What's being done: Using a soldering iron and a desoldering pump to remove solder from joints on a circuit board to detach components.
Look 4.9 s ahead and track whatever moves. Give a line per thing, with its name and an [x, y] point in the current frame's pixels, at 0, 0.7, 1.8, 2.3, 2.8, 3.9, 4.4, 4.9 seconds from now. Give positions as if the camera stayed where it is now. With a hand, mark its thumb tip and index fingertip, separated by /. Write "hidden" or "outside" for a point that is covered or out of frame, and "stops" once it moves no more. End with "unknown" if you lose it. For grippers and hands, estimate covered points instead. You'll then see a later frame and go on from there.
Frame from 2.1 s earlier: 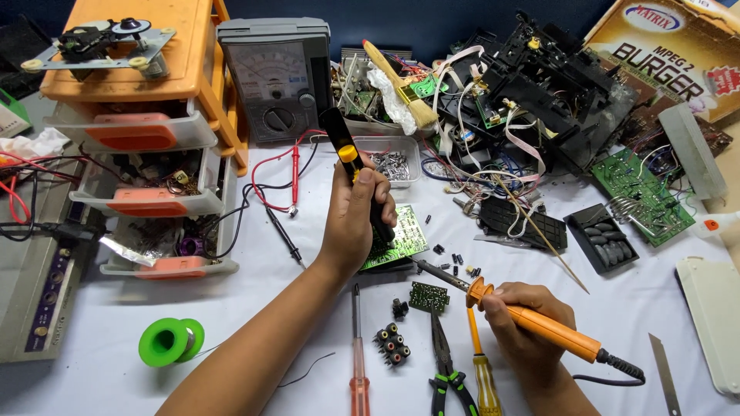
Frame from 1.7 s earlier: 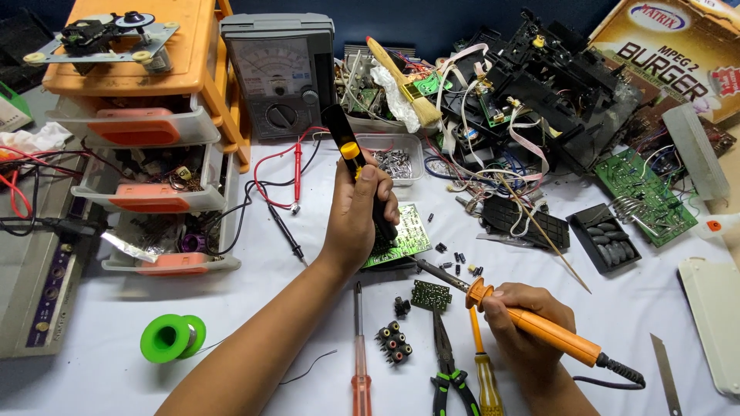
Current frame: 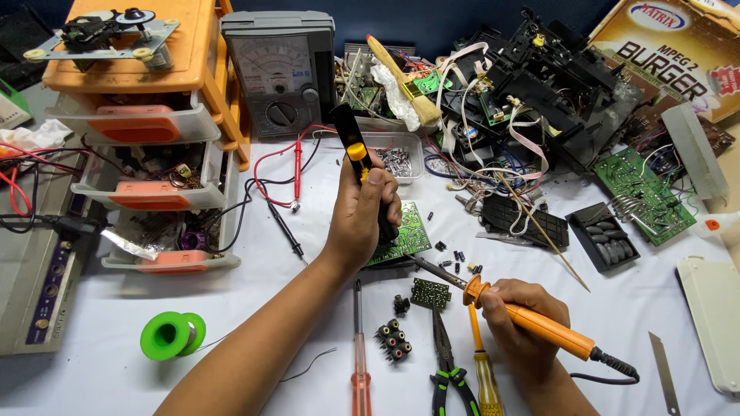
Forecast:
orange soldering iron: [517, 313] [518, 313] [517, 316] [517, 317] [517, 317] [516, 317] [516, 316] [539, 312]
black and yellow desoldering pump: [365, 176] [369, 177] [372, 178] [372, 178] [372, 177] [384, 179] [387, 181] [357, 158]
left hand: [377, 173]/[384, 170] [383, 176]/[388, 175] [386, 178]/[391, 175] [386, 178]/[391, 175] [386, 178]/[391, 175] [392, 184]/[403, 178] [396, 184]/[407, 180] [365, 164]/[368, 142]
right hand: [489, 296]/[497, 298] [494, 294]/[499, 298] [492, 300]/[499, 300] [492, 300]/[498, 303] [491, 300]/[497, 302] [491, 298]/[496, 302] [490, 298]/[495, 303] [519, 293]/[521, 299]

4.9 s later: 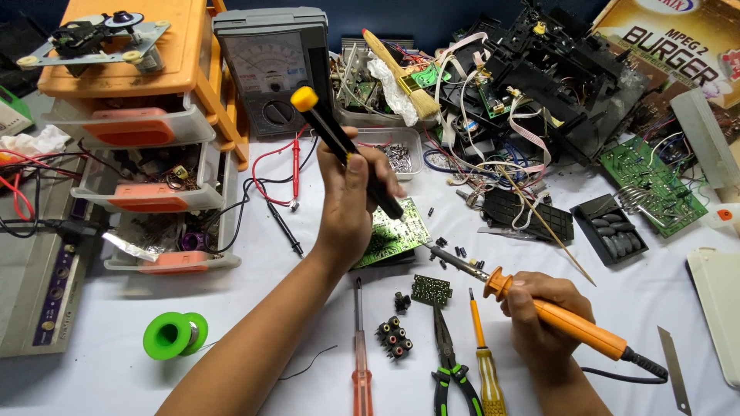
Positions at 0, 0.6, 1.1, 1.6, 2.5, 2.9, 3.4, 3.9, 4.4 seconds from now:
orange soldering iron: [540, 309] [545, 310] [545, 310] [536, 309] [522, 311] stops
black and yellow desoldering pump: [350, 156] [343, 91] [346, 102] [342, 109] [381, 169] stops
left hand: [358, 162]/[361, 139] [278, 58]/[350, 97] [336, 83]/[353, 98] [346, 116]/[347, 82] [387, 175]/[399, 165] stops
right hand: [519, 290]/[522, 295] [526, 291]/[527, 296] [525, 292]/[525, 294] [517, 290]/[521, 295] [500, 293]/[503, 297] [502, 294]/[505, 298] [497, 292]/[503, 298] stops

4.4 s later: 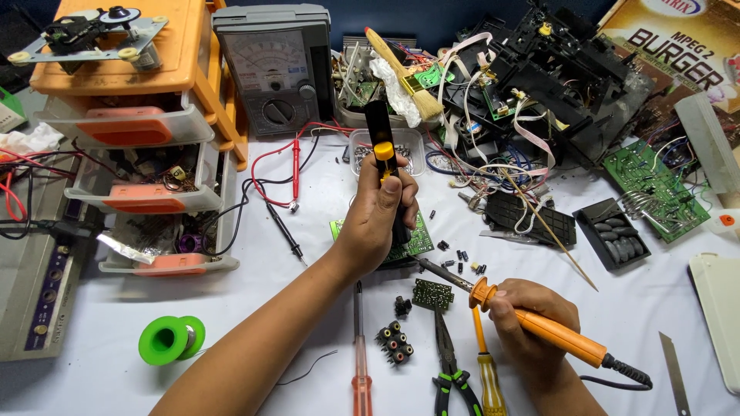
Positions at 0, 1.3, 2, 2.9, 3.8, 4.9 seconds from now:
orange soldering iron: [521, 318] [522, 315] [528, 297] [528, 304] stops
right hand: [499, 300]/[503, 304] [502, 297]/[503, 303] [511, 276]/[509, 288] [508, 285]/[509, 295] stops

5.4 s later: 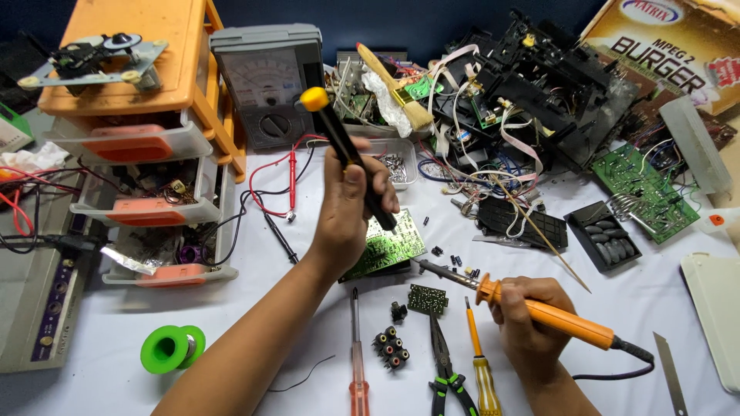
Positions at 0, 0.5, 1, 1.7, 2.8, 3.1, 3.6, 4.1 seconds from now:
orange soldering iron: [528, 306] [570, 296] [574, 298] [564, 300] [529, 308] [524, 307] stops
black and yellow desoldering pump: [350, 159] [341, 125] [351, 118] [335, 108] [384, 182] stops
left hand: [356, 169]/[373, 154] [272, 98]/[344, 120] [338, 94]/[355, 110] [336, 101]/[340, 87] [387, 189]/[403, 177] stops
right hand: [510, 288]/[516, 301] [563, 274]/[559, 285] [564, 280]/[561, 287] [555, 280]/[551, 289] [515, 290]/[513, 297] [506, 290]/[506, 298] [502, 289]/[503, 296] [501, 289]/[501, 295]

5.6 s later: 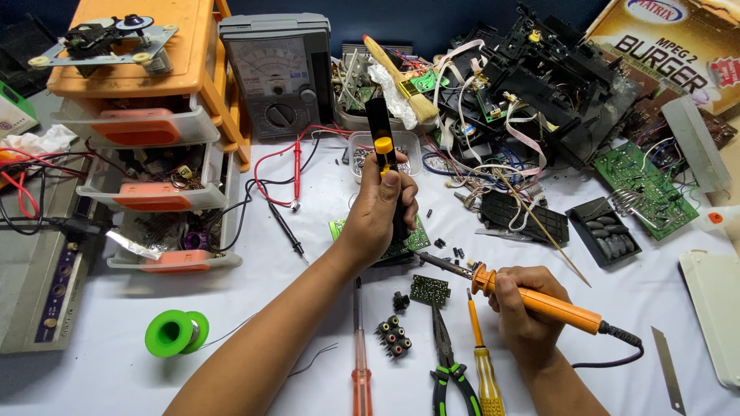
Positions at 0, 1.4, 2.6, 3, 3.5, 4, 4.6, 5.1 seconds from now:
orange soldering iron: [521, 296] [521, 299] [520, 299] [521, 297] [523, 291] [523, 291] [523, 292] [546, 291]
black and yellow desoldering pump: [387, 169] [387, 169] [387, 169] [386, 169] [386, 169] [389, 173] [398, 175] [363, 139]
left hand: [394, 175]/[408, 166] [393, 174]/[407, 166] [393, 174]/[407, 166] [392, 174]/[406, 166] [392, 174]/[406, 165] [393, 181]/[409, 170] [402, 188]/[417, 182] [368, 149]/[374, 111]
right hand: [505, 277]/[504, 286] [506, 281]/[505, 288] [504, 282]/[503, 292] [504, 279]/[506, 289] [506, 272]/[507, 282] [506, 273]/[506, 282] [506, 274]/[503, 281] [532, 270]/[533, 285]

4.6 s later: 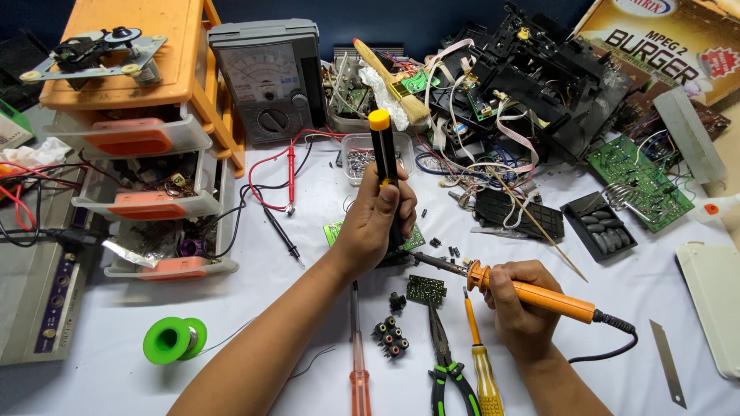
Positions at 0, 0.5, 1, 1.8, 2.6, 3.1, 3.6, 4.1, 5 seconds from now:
orange soldering iron: [517, 289] [540, 287] [544, 289] [547, 289] [540, 286] [543, 287] outside outside [736, 232]
black and yellow desoldering pump: [387, 177] [352, 142] [334, 94] [343, 100] [338, 148] [327, 127] [356, 331] [326, 330] [315, 302]
left hand: [392, 190]/[407, 183] [357, 152]/[362, 114] [282, 58]/[342, 96] [353, 94]/[356, 90] [337, 149]/[355, 130] [331, 131]/[351, 111] [361, 351]/[378, 316] [306, 343]/[337, 329] [307, 314]/[326, 281]
right hand: [499, 272]/[497, 279] [525, 268]/[527, 282] [534, 270]/[532, 282] [537, 270]/[535, 282] [526, 265]/[527, 279] [530, 268]/[530, 277] outside outside [728, 204]/[733, 222]

